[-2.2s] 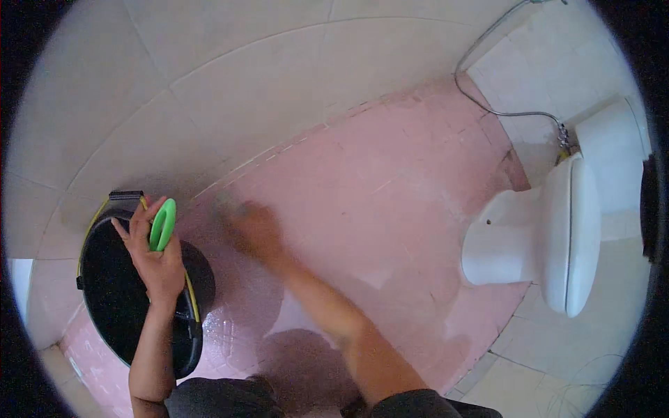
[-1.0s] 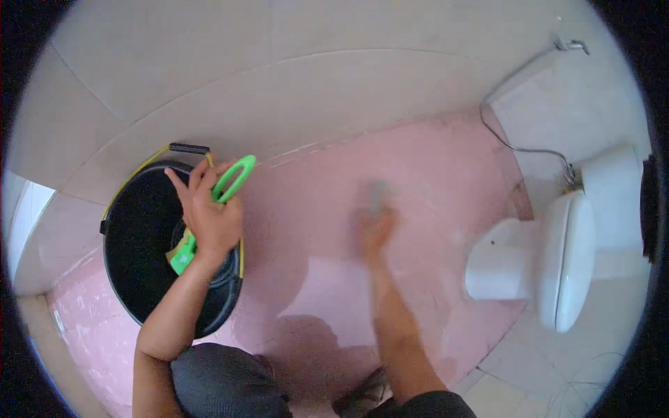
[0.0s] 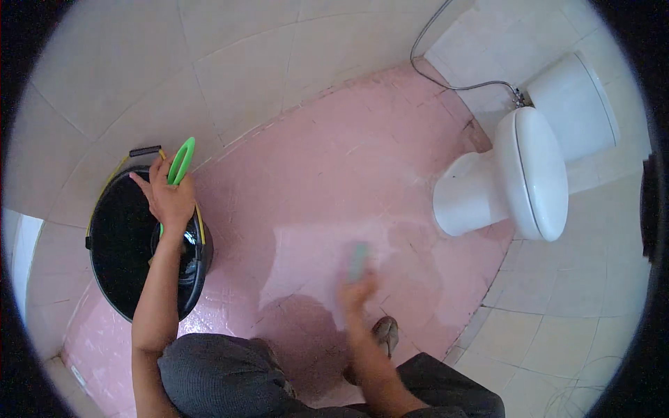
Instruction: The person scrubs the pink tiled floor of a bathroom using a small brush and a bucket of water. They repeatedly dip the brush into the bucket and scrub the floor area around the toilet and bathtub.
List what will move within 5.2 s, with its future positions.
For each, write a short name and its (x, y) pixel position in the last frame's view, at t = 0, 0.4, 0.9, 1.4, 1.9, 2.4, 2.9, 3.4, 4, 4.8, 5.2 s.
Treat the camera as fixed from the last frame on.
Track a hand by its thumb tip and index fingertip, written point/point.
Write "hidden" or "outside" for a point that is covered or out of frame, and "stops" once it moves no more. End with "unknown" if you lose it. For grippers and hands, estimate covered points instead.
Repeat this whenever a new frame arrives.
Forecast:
small green and pink scrub brush: (359, 260) (283, 246) (373, 204) (427, 194) (331, 157) (211, 177) (335, 154) (440, 253) (438, 273) (356, 211) (390, 175)
long-handled green toilet brush: (175, 182) (172, 192) (171, 199) (172, 196) (168, 197) (167, 196) (167, 198) (172, 181) (164, 176) (160, 182) (161, 186)
left hand: (180, 175)/(172, 157) (181, 175)/(175, 157) (181, 179)/(177, 158) (181, 183)/(177, 156) (178, 187)/(174, 162) (173, 190)/(172, 169) (180, 185)/(177, 164) (180, 173)/(173, 157) (171, 168)/(159, 158) (166, 173)/(155, 162) (167, 177)/(157, 164)
right hand: (346, 270)/(362, 265) (296, 265)/(307, 249) (357, 220)/(370, 219) (401, 188)/(413, 196) (320, 176)/(338, 168) (235, 188)/(232, 173) (335, 173)/(352, 167) (421, 242)/(433, 251) (419, 263)/(429, 271) (344, 229)/(356, 223) (372, 186)/(387, 187)

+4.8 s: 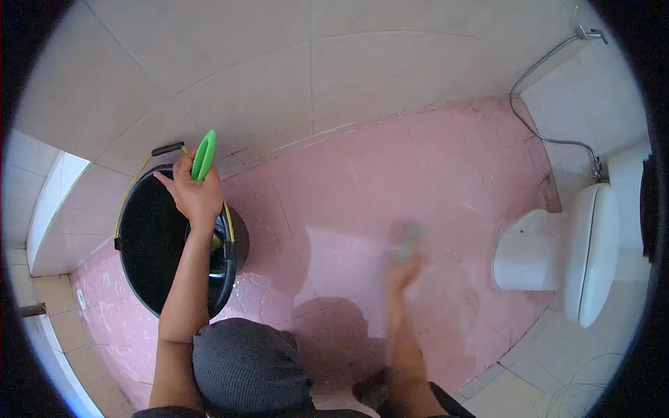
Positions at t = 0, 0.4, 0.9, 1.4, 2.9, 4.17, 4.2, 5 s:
small green and pink scrub brush: (409, 240) (454, 210) (277, 173) (352, 220) (332, 188) (276, 274) (277, 276) (379, 271)
long-handled green toilet brush: (200, 173) (199, 179) (192, 185) (193, 177) (181, 175) (200, 169) (201, 169) (203, 173)
left hand: (207, 165)/(197, 151) (208, 170)/(198, 154) (200, 175)/(191, 157) (202, 167)/(189, 149) (195, 161)/(177, 147) (208, 162)/(195, 146) (210, 162)/(197, 145) (218, 161)/(206, 146)
right hand: (391, 257)/(405, 253) (433, 218)/(447, 222) (298, 189)/(309, 176) (353, 241)/(370, 230) (343, 213)/(357, 194) (349, 278)/(369, 267) (355, 280)/(375, 271) (366, 286)/(385, 277)

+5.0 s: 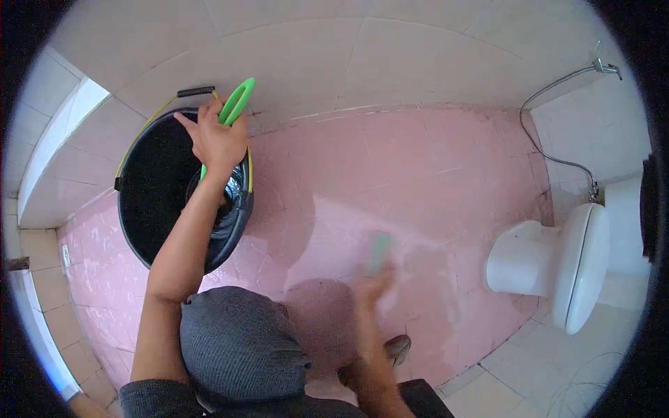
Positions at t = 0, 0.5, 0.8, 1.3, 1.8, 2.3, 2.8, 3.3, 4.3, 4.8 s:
small green and pink scrub brush: (379, 252) (284, 236) (464, 268) (332, 199) (320, 200) (474, 214) (470, 170) (280, 232) (484, 282) (432, 204)
long-handled green toilet brush: (223, 125) (224, 127) (220, 144) (221, 128) (215, 134) (218, 136) (215, 139) (212, 132) (213, 132) (197, 140)
left hand: (240, 115)/(230, 99) (240, 114)/(229, 98) (241, 116)/(232, 100) (233, 119)/(221, 99) (225, 124)/(216, 108) (228, 126)/(221, 110) (227, 127)/(221, 113) (226, 121)/(212, 105) (224, 118)/(211, 100) (213, 127)/(205, 108)
right hand: (365, 266)/(384, 259) (306, 256)/(324, 242) (436, 263)/(449, 274) (342, 221)/(357, 210) (334, 225)/(346, 214) (451, 207)/(462, 216) (447, 173)/(461, 180) (305, 244)/(315, 243) (474, 267)/(484, 279) (418, 212)/(436, 212)

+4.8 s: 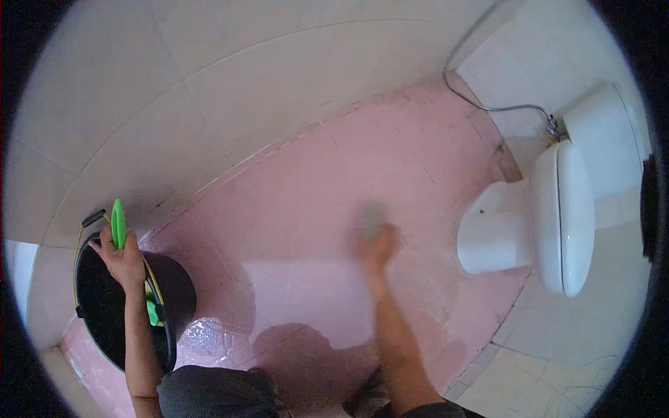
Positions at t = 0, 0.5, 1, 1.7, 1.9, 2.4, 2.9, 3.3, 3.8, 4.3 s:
small green and pink scrub brush: (372, 219) (200, 245) (349, 188) (340, 281) (275, 301) (252, 310) (434, 297) (283, 278) (253, 292) (380, 241)
black bucket with yellow handle: (125, 303) (130, 299) (129, 299) (127, 294) (129, 293) (130, 293) (125, 310) (124, 309) (125, 304) (118, 318)
long-handled green toilet brush: (121, 249) (121, 253) (127, 248) (127, 230) (128, 231) (134, 228) (115, 249) (113, 248) (120, 243) (111, 281)
left hand: (129, 232)/(116, 216) (130, 240)/(120, 219) (135, 237)/(125, 217) (133, 214)/(115, 205) (134, 213)/(115, 201) (141, 211)/(124, 200) (121, 232)/(104, 224) (119, 230)/(102, 219) (133, 226)/(108, 209) (170, 307)/(106, 268)
right hand: (359, 234)/(380, 225) (220, 251)/(222, 237) (335, 203)/(354, 201) (335, 294)/(356, 284) (295, 314)/(309, 298) (276, 320)/(288, 304) (416, 289)/(427, 292) (295, 296)/(305, 281) (266, 308)/(257, 280) (369, 255)/(380, 218)

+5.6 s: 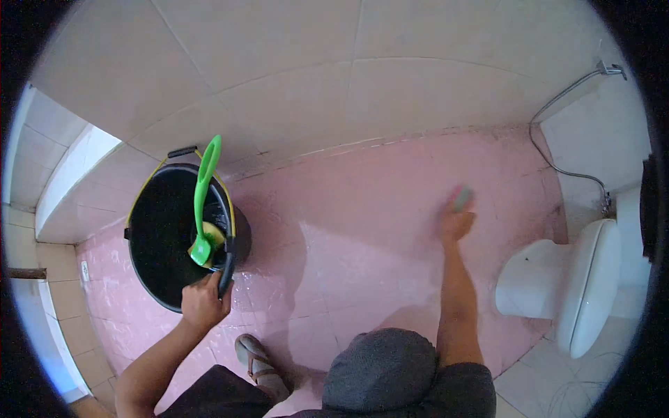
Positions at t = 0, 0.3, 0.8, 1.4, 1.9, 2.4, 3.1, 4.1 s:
small green and pink scrub brush: (461, 200) (381, 268) (323, 277) (282, 279) (342, 210) (494, 244) (361, 225) (469, 208)
left hand: (230, 284)/(221, 278) (222, 283)/(215, 273) (222, 283)/(215, 272) (226, 287)/(219, 278) (223, 290)/(222, 273) (221, 285)/(221, 267) (221, 286)/(219, 266) outside/(281, 355)
right hand: (437, 200)/(449, 204) (391, 280)/(402, 270) (352, 280)/(360, 268) (303, 273)/(309, 266) (359, 223)/(367, 214) (474, 244)/(485, 250) (362, 244)/(378, 237) (439, 214)/(456, 216)

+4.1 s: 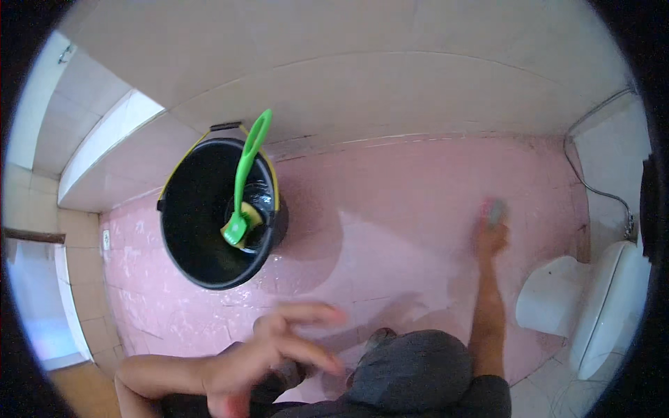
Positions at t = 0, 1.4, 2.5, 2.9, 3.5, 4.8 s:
small green and pink scrub brush: (493, 212) (388, 176) (513, 259) (486, 254) (353, 202) (513, 255)
black bucket with yellow handle: (219, 212) (213, 209) (218, 216) (217, 214) (213, 213) (207, 219)
left hand: (244, 417)/(317, 338) (260, 272)/(252, 262) (254, 270)/(248, 263) (245, 273)/(244, 259) (241, 265)/(238, 258) (243, 259)/(237, 260)
right hand: (465, 216)/(480, 220) (386, 199)/(399, 192) (495, 250)/(504, 257) (470, 257)/(488, 257) (357, 217)/(367, 206) (494, 247)/(507, 252)

